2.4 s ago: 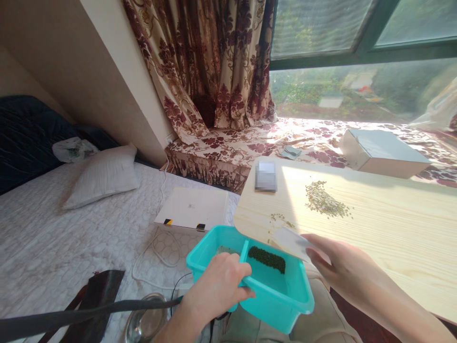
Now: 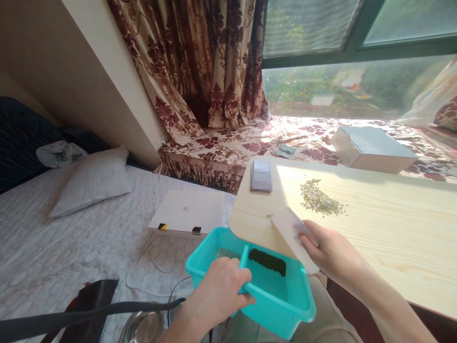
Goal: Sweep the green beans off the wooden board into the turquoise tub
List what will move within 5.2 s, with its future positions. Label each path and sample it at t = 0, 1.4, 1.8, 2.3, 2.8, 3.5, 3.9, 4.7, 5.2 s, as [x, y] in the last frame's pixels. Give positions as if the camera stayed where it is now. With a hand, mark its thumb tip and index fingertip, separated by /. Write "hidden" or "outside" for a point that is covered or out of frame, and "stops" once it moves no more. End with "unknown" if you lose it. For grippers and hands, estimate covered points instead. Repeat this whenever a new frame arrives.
turquoise two-compartment tub: [251, 280] [246, 275] [244, 275] [236, 267] [227, 263] [244, 277] [243, 277] [245, 275] [240, 274]
white plastic scraper card: [294, 237] [282, 226] [281, 230] [261, 218] [248, 230] [288, 235] [285, 233] [281, 230] [284, 240]
small cluster of green beans: [271, 216] [264, 222] [259, 224] [253, 226] [257, 227] [263, 229] [262, 227] [257, 230] [256, 233]
left hand: [251, 302]/[240, 292] [248, 297]/[236, 285] [245, 292]/[233, 283] [238, 287]/[226, 278] [229, 280]/[220, 273] [242, 297]/[233, 287] [242, 296]/[233, 287] [245, 295]/[234, 285] [242, 293]/[230, 282]
right hand: [302, 234]/[306, 242] [289, 225]/[286, 228] [288, 225]/[285, 228] [270, 216]/[264, 215] [260, 229]/[254, 229] [296, 232]/[291, 235] [293, 227]/[290, 232] [288, 224]/[285, 230] [293, 238]/[286, 238]

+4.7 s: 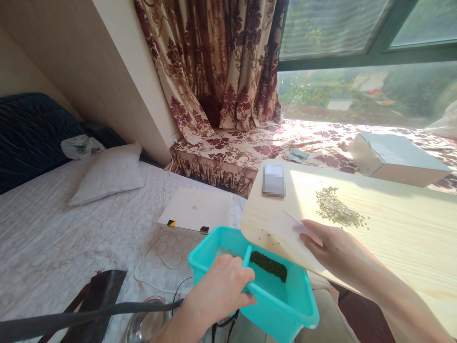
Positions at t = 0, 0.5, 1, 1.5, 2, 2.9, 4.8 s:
turquoise two-compartment tub: [253, 282] [249, 280] [248, 278] [243, 275] [235, 278] [261, 293] [262, 289]
white plastic scraper card: [294, 238] [297, 250] [295, 250] [278, 239] [263, 262] [314, 244] hidden
small cluster of green beans: [269, 236] [269, 239] [265, 241] [288, 226] [288, 226] [292, 232] hidden
left hand: [253, 303]/[242, 291] [250, 300]/[238, 288] [248, 299]/[237, 287] [244, 295]/[233, 284] [237, 298]/[227, 287] [260, 318]/[248, 302] [260, 312]/[249, 297]
right hand: [303, 233]/[298, 238] [307, 248]/[299, 247] [305, 248]/[297, 248] [288, 241]/[282, 244] [284, 260]/[272, 262] [321, 238]/[319, 243] unknown

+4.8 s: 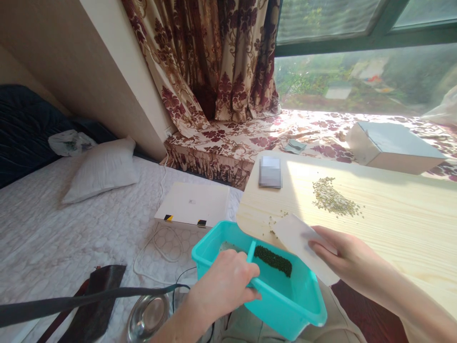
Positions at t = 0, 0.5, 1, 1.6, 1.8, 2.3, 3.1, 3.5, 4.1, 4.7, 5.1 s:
turquoise two-compartment tub: [258, 277] [254, 276] [253, 277] [253, 276] [253, 277] [253, 276] [252, 276] [252, 276] [250, 274] stops
white plastic scraper card: hidden [303, 245] [302, 247] [301, 250] [299, 249] [299, 250] [298, 248] [292, 243] [293, 238] [287, 237] [282, 247]
small cluster of green beans: hidden [272, 229] [271, 231] [270, 230] [269, 229] [269, 229] [269, 229] [265, 230] [263, 227] [261, 229] [278, 216]
left hand: [257, 299]/[246, 286] [252, 297]/[242, 284] [251, 296]/[240, 285] [251, 294]/[241, 285] [251, 295]/[240, 285] [251, 295]/[240, 285] [251, 294]/[240, 285] [250, 294]/[240, 284] stops

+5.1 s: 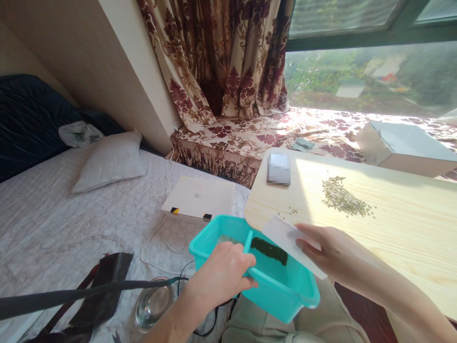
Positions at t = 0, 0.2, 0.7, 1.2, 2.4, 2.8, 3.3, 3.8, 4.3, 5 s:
turquoise two-compartment tub: [254, 267] [255, 269] [267, 276] [288, 287] [285, 286] [256, 272] stops
white plastic scraper card: [291, 243] [311, 247] [326, 240] [304, 238] [297, 230] [312, 212] [293, 216] [287, 220] [304, 236] [306, 233]
small cluster of green beans: [288, 212] [288, 212] [288, 212] [291, 211] [293, 212] [293, 212] [286, 216] [279, 220] stops
left hand: [255, 286]/[243, 275] [254, 288]/[244, 277] [264, 298]/[254, 285] [286, 313]/[274, 295] [282, 315]/[270, 299] [254, 297]/[245, 285] stops
right hand: [298, 237]/[295, 246] [318, 242]/[317, 249] [334, 236]/[330, 240] [315, 237]/[313, 245] [309, 232]/[299, 232] [326, 217]/[321, 218] [309, 221]/[301, 221] [301, 223]/[294, 224] [323, 239]/[313, 239] [320, 235]/[313, 235]

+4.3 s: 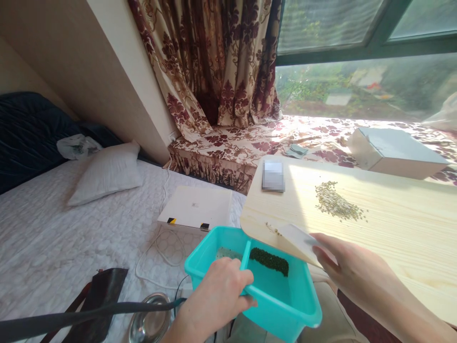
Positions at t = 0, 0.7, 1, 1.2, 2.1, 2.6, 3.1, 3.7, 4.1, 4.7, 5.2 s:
white plastic scraper card: [301, 243] [301, 240] [300, 244] [302, 241] [299, 243] [300, 246] [301, 246] [296, 245] [296, 243] [295, 245] [292, 247]
right hand: [319, 245]/[310, 246] [316, 242]/[309, 242] [316, 243]/[306, 243] [315, 242]/[308, 244] [315, 243]/[305, 242] [315, 242]/[304, 241] [316, 244]/[303, 241] [313, 242]/[301, 242] [314, 241]/[302, 240] [315, 243]/[304, 245] [312, 247]/[300, 249]

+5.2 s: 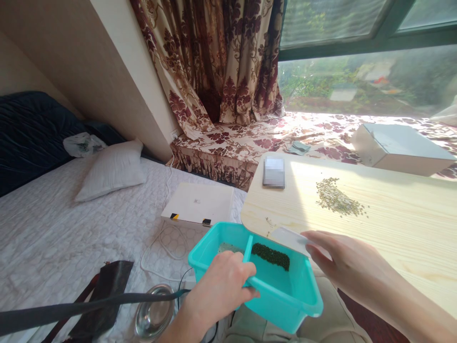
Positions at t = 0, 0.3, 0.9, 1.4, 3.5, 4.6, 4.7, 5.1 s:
turquoise two-compartment tub: [255, 275] [255, 276] [252, 274] [268, 283] [237, 263] [253, 275] stops
white plastic scraper card: [291, 241] [293, 240] [283, 237] [298, 229] [264, 216] [282, 220] [280, 221] [280, 227]
left hand: [256, 296]/[245, 286] [255, 295]/[244, 284] [253, 295]/[242, 285] [267, 308]/[255, 293] [239, 281]/[228, 274] [253, 294]/[242, 285] stops
right hand: [311, 241]/[300, 242] [309, 240]/[299, 243] [299, 238]/[291, 242] [309, 227]/[305, 232] [276, 208]/[270, 210] [296, 222]/[292, 226] [296, 222]/[291, 226] [295, 226]/[291, 230]

